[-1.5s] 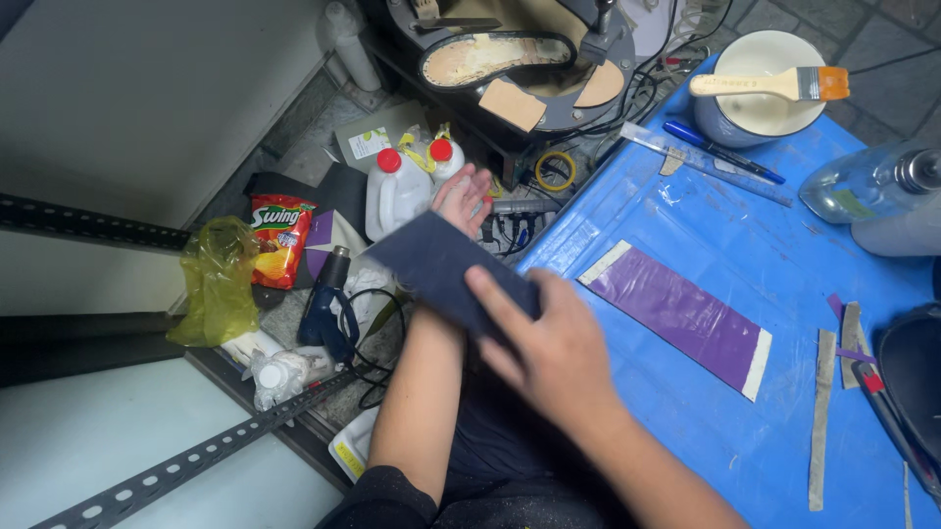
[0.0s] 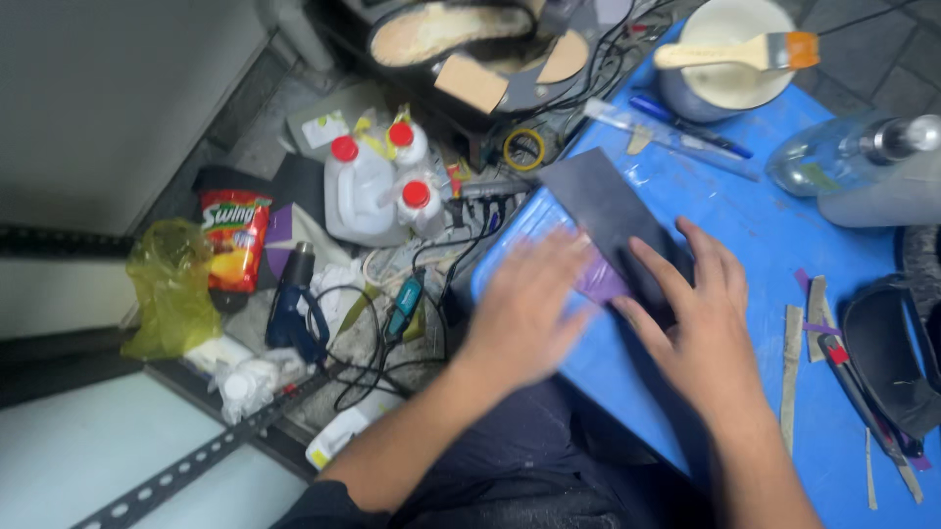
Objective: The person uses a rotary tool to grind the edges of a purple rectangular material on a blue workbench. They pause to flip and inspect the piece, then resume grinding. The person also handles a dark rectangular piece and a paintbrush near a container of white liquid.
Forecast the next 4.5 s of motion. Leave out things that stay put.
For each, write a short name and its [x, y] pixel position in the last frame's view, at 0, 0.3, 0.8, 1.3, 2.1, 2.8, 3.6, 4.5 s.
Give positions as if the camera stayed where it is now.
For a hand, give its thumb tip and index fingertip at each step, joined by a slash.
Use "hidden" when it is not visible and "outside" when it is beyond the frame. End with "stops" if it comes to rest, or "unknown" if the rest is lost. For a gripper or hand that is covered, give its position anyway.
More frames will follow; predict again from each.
purple rectangular piece with dark back: [617, 223] [736, 241] [841, 263] [841, 263] [841, 263] [841, 263] hidden [711, 340]
purple rectangular piece with dark back: [591, 273] [658, 318] [676, 327] [657, 314] [693, 272] [707, 319] [721, 288] [723, 319]
left hand: [594, 310]/[589, 253] [602, 319]/[567, 279] [609, 327]/[588, 297] [472, 169]/[477, 185] [706, 296]/[641, 191] [571, 181]/[578, 215] [682, 260]/[676, 209] [681, 392]/[809, 336]
right hand: [621, 308]/[633, 253] [758, 301]/[761, 278] [658, 344]/[684, 292] [709, 340]/[696, 318] [660, 371]/[686, 299] [743, 345]/[748, 323] [658, 364]/[704, 277] [844, 323]/[831, 295]

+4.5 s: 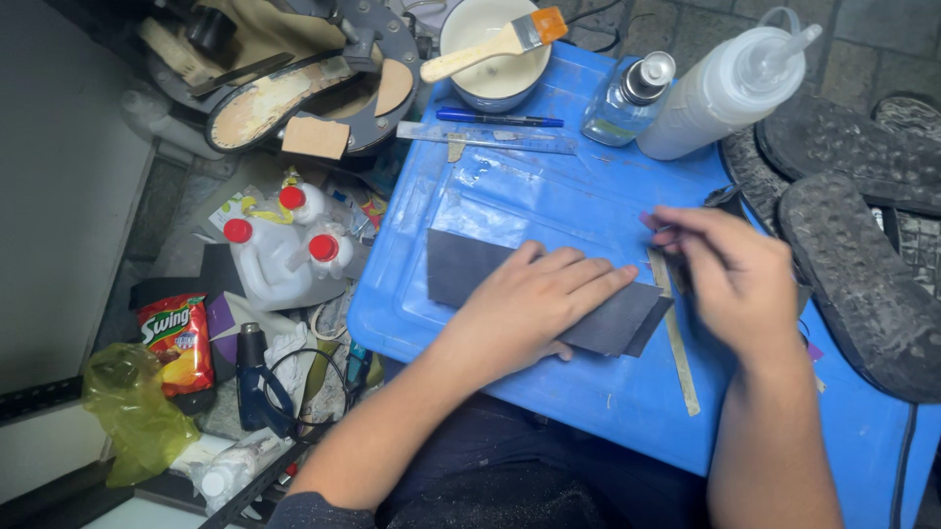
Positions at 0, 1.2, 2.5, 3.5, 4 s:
purple rectangular piece with dark back: [547, 306] [547, 397] stops
purple rectangular piece with dark back: [537, 288] [510, 256] [519, 237] stops
wooden paintbrush with orange bristles: [496, 46] [496, 46] [648, 270] [748, 237] [752, 237]
clear bottle with silver cap: [626, 100] [626, 100] [626, 100] [622, 161] [632, 160]
left hand: [563, 355]/[638, 266] [544, 227]/[544, 221] [621, 282]/[641, 265] [630, 204]/[624, 112] [647, 164]/[638, 126]
right hand: [680, 236]/[659, 214] [605, 259]/[632, 240] [609, 310]/[633, 284] [765, 264]/[762, 237] [770, 261]/[763, 240]

